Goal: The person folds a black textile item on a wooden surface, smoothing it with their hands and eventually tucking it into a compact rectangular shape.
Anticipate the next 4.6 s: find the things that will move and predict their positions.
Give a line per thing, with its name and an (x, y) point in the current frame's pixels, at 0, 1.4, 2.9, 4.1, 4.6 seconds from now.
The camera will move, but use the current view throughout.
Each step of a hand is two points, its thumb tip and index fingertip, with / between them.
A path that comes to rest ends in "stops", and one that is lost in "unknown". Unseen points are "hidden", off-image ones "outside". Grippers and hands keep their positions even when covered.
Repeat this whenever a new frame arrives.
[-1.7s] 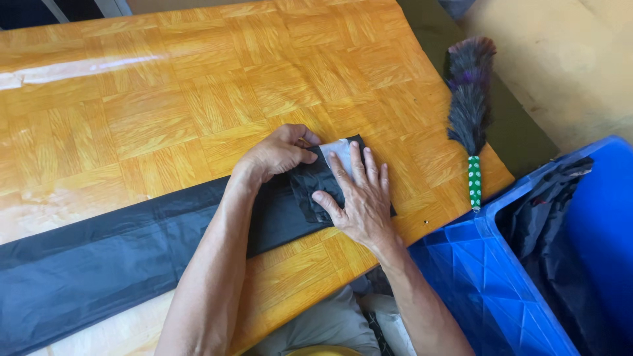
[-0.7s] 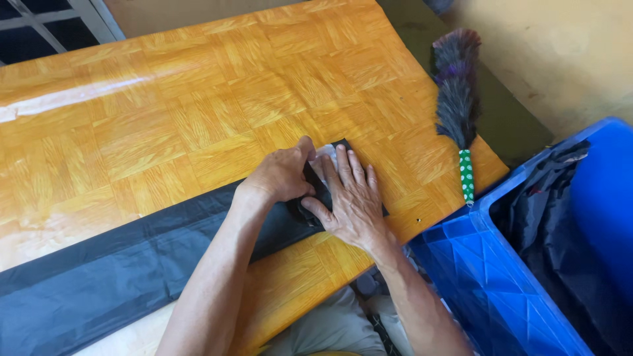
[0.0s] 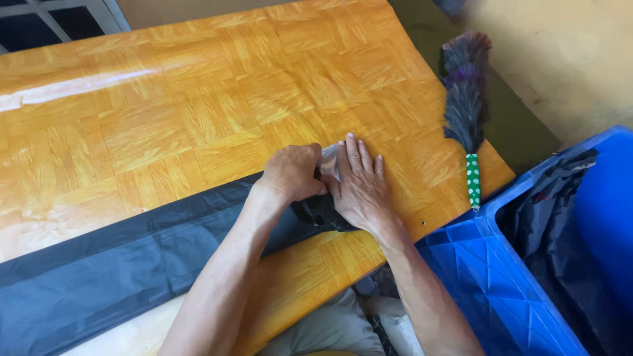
black textile with red accent: (153, 254) (118, 268) (72, 291) (62, 294) (59, 303)
left hand: (324, 187)/(317, 167) (302, 206)/(294, 168) (234, 187)/(228, 178) (226, 183)/(210, 163) (205, 241)/(194, 201)
right hand: (326, 180)/(340, 146) (314, 210)/(331, 196) (308, 239)/(283, 189) (212, 221)/(223, 174) (231, 225)/(233, 180)

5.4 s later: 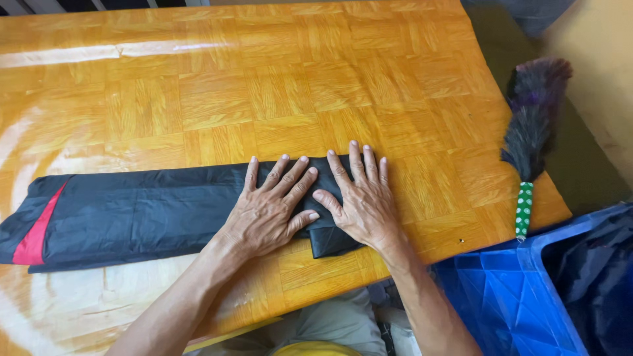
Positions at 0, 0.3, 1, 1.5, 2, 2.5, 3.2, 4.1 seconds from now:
right hand: (317, 194)/(330, 152) (349, 186)/(362, 157) (377, 167)/(380, 143) (363, 145)/(351, 137) (337, 131)/(346, 148) (353, 120)/(348, 134) (331, 191)/(348, 163) (295, 217)/(324, 173)

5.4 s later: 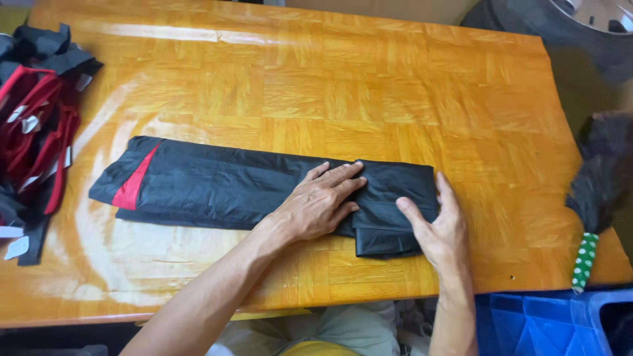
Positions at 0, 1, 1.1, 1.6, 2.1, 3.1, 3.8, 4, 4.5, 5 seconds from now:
black textile with red accent: (262, 193) (264, 183) (270, 190) (277, 191) (282, 182) (294, 185) (343, 191) (325, 188) (297, 182) (348, 190)
left hand: (358, 207)/(366, 179) (312, 208)/(302, 197) (291, 224)/(280, 218) (241, 216)/(227, 222) (247, 187)/(220, 197) (246, 181)/(250, 188) (263, 206)/(302, 168) (257, 194)/(260, 157) (256, 189)/(247, 184) (270, 199)/(296, 151)
right hand: (400, 202)/(439, 174) (358, 180)/(351, 156) (358, 180)/(352, 157) (358, 179)/(355, 156) (359, 177)/(358, 154) (358, 178)/(358, 155) (373, 184)/(361, 166) (360, 180)/(359, 157) (358, 178)/(357, 154) (366, 195)/(361, 169)

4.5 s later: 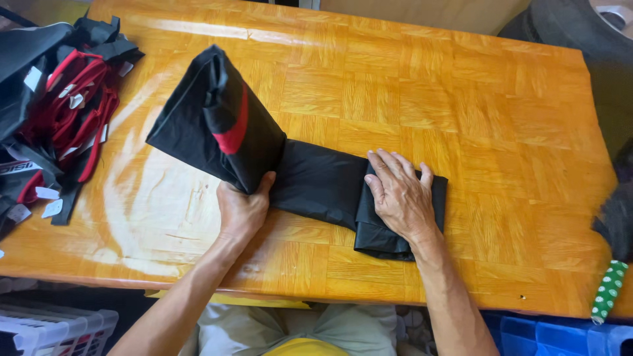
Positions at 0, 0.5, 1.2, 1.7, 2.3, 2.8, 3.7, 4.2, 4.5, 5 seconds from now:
black textile with red accent: (307, 176) (355, 188) (365, 194) (359, 194) (352, 192) (352, 191) (361, 192) (360, 195) (363, 194) (365, 197)
left hand: (267, 179)/(259, 174) (278, 189)/(306, 144) (356, 174)/(370, 163) (361, 206)/(377, 174) (375, 232)/(379, 180) (375, 228)/(387, 176) (375, 207)/(373, 181) (382, 224)/(387, 161) (381, 225)/(385, 171) (379, 219)/(395, 176)
right hand: (366, 177)/(368, 154) (374, 195)/(371, 169) (383, 218)/(380, 172) (401, 170)/(405, 143) (408, 167)/(411, 140) (396, 169)/(398, 141) (382, 169)/(388, 141) (376, 175)/(381, 149) (389, 179)/(391, 149) (391, 194)/(400, 167)

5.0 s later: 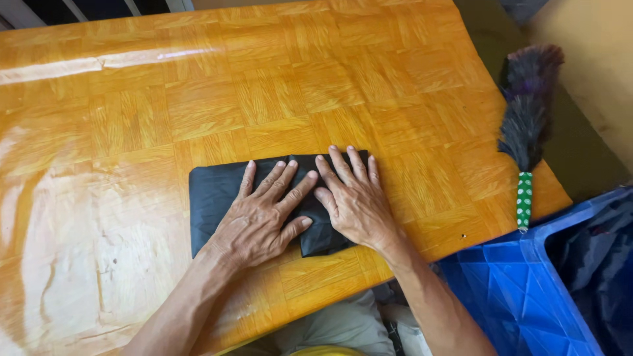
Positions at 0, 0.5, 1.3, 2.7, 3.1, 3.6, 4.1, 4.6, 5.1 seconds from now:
black textile with red accent: (292, 205) (288, 203) (276, 197) (250, 203) (244, 171) (233, 169) (235, 178) (248, 184) (242, 185)
left hand: (312, 223)/(313, 173) (309, 219)/(307, 175) (267, 203)/(275, 184) (238, 180)/(185, 128) (217, 171)/(156, 125) (234, 193)/(189, 170) (238, 187)/(209, 167) (242, 186)/(229, 185) (243, 188)/(224, 173)
right hand: (316, 192)/(317, 160) (374, 176)/(366, 161) (321, 109)/(275, 136) (229, 128)/(240, 121) (259, 130)/(273, 124) (241, 185)/(279, 127) (169, 233)/(196, 169) (154, 213)/(195, 177) (182, 217)/(211, 195)

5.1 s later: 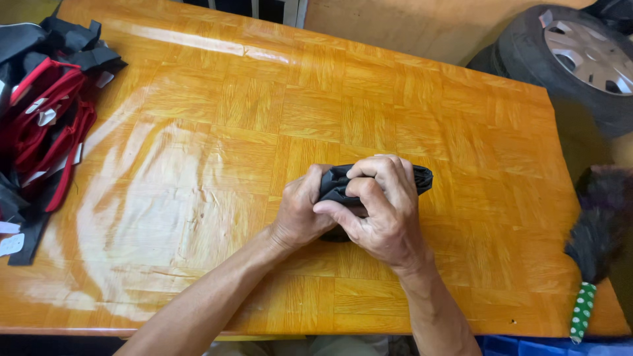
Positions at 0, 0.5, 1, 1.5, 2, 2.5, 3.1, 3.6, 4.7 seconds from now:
black textile with red accent: (361, 195) (362, 225) (344, 206) (343, 174) (349, 182) (354, 201) (337, 175) (353, 177) (337, 222)
left hand: (348, 196)/(335, 178) (349, 191)/(317, 142) (322, 162)/(328, 143) (318, 177)/(327, 148) (323, 184)/(331, 157) (333, 167)/(345, 144) (306, 151)/(314, 133) (319, 159)/(323, 146) (335, 181)/(315, 177)
right hand: (317, 203)/(351, 194) (330, 148)/(336, 127) (323, 162)/(339, 134) (361, 170)/(397, 134) (390, 164)/(407, 137) (383, 143)/(378, 166) (330, 209)/(330, 164) (361, 193)/(376, 159) (345, 195)/(359, 173)

